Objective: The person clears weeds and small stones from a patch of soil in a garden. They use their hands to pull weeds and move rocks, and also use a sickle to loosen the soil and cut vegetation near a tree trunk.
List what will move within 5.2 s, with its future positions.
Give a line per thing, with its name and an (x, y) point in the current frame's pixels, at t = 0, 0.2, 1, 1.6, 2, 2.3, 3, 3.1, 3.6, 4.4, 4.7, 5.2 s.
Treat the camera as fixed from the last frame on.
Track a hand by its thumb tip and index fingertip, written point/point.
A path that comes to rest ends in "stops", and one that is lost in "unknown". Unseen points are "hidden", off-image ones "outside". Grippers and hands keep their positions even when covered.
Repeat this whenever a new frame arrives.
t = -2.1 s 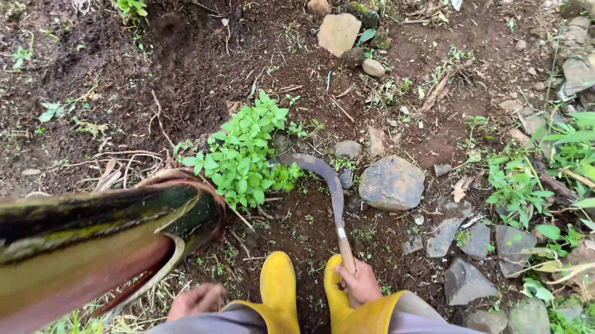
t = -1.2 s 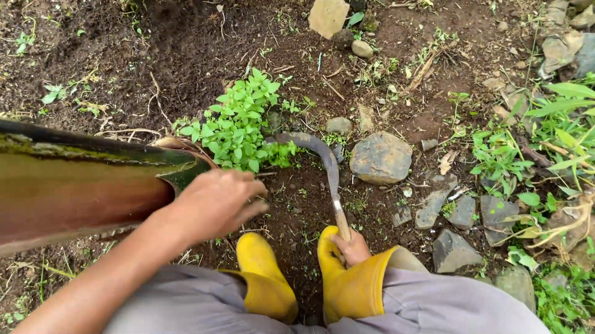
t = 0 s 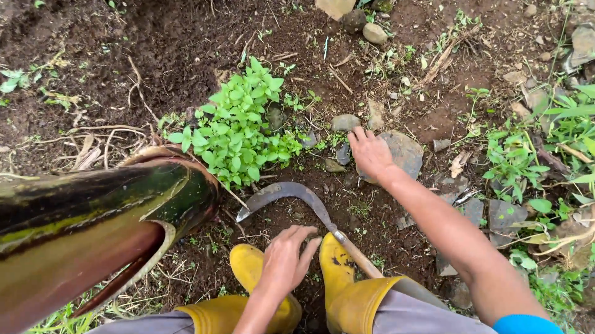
small blue-grey stone: (343, 154) (343, 154) (343, 154) (343, 154) (343, 154) (342, 151) (344, 153) (354, 147) hidden hidden hidden hidden
small muddy brown stone: (334, 166) (334, 166) (334, 166) (334, 166) (334, 166) (334, 166) (334, 166) (334, 166) (334, 166) (327, 177) (329, 180) (331, 185)
right hand: (374, 150)/(353, 138) (365, 147)/(357, 143) (346, 150)/(358, 160) (347, 181)/(351, 195) (366, 202)/(377, 208) (338, 153)/(352, 144) (340, 157)/(346, 152) (346, 154)/(354, 147) (332, 184)/(334, 158) (338, 189)/(327, 164) (339, 187)/(326, 161) (336, 199)/(331, 172)

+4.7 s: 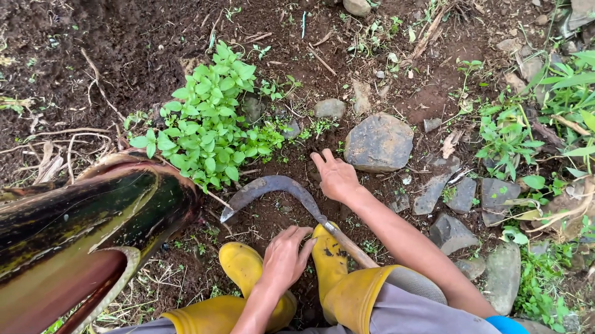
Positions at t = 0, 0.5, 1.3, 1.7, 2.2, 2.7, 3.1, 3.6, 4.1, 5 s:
small muddy brown stone: (317, 172) (320, 177) (449, 202) (488, 209) (480, 216) stops
rounded grey-green stone: (329, 109) (329, 109) (329, 109) (329, 109) (329, 109) (328, 119) (342, 124) (353, 178) (373, 193) (499, 242)
left hand: (316, 239)/(311, 228) (316, 240)/(311, 228) (323, 242)/(318, 232) (325, 241)/(320, 231) (319, 239)/(316, 230) (313, 242)/(310, 232) (315, 241)/(311, 231) (318, 242)/(314, 232) (331, 238)/(330, 231) (351, 221)/(350, 219)
right hand: (328, 179)/(313, 152) (326, 192)/(319, 164) (438, 202)/(466, 190) (488, 208)/(501, 199) (334, 123)/(332, 98) (324, 132)/(328, 117) (336, 133)/(343, 117) (359, 174)/(367, 165) (382, 190)/(384, 187) (439, 195)/(433, 196)

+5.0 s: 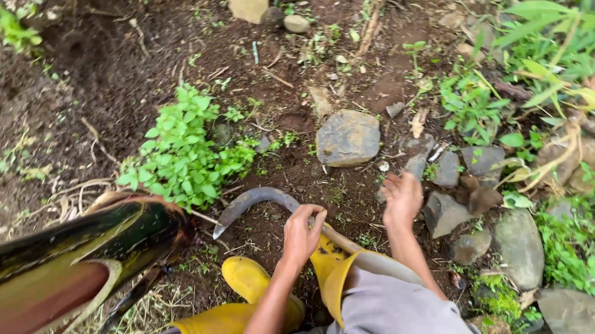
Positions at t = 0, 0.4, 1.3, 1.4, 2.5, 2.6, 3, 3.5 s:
small bright green weed tuft: (241, 155) (241, 155) (241, 155) (241, 155) (230, 162) (233, 158) (253, 145) (241, 113)
left hand: (322, 211)/(324, 210) (280, 205)/(276, 199) (282, 218)/(274, 208) (281, 220)/(273, 210) (279, 223)/(274, 215) (275, 224)/(271, 216) stops
right hand: (406, 171)/(403, 174) (280, 162)/(279, 157) (252, 162)/(247, 151) (255, 159)/(252, 152) (242, 165)/(222, 153) (248, 163)/(231, 157) (256, 147)/(250, 149) (243, 165)/(213, 151)

